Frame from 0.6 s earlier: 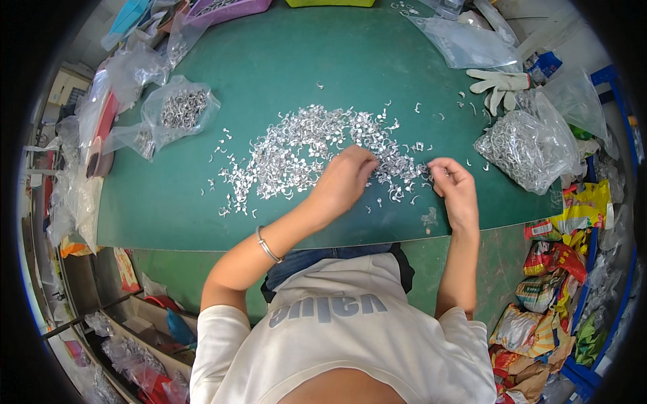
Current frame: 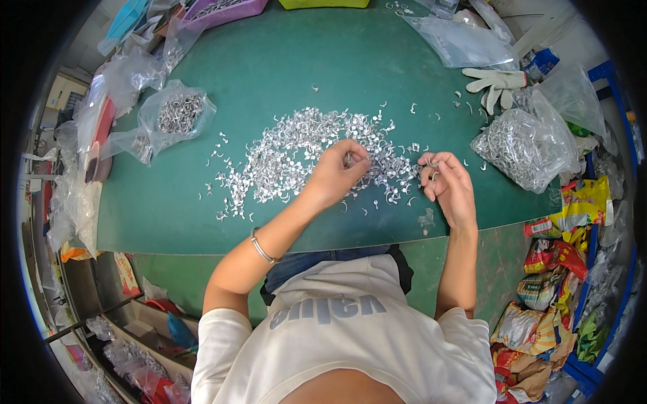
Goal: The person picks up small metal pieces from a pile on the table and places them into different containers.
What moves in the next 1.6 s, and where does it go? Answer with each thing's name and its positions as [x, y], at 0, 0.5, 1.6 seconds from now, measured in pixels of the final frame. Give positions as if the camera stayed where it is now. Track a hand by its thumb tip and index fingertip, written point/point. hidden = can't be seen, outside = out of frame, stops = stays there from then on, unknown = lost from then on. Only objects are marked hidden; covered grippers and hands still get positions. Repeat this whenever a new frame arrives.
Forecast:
small bunch of curved metal pieces: [433, 170] [421, 177] [421, 176]
small bunch of curved metal pieces: [351, 160] [350, 157] [366, 163]
right hand: [437, 161]/[430, 161] [416, 180]/[417, 173] [415, 179]/[420, 171]

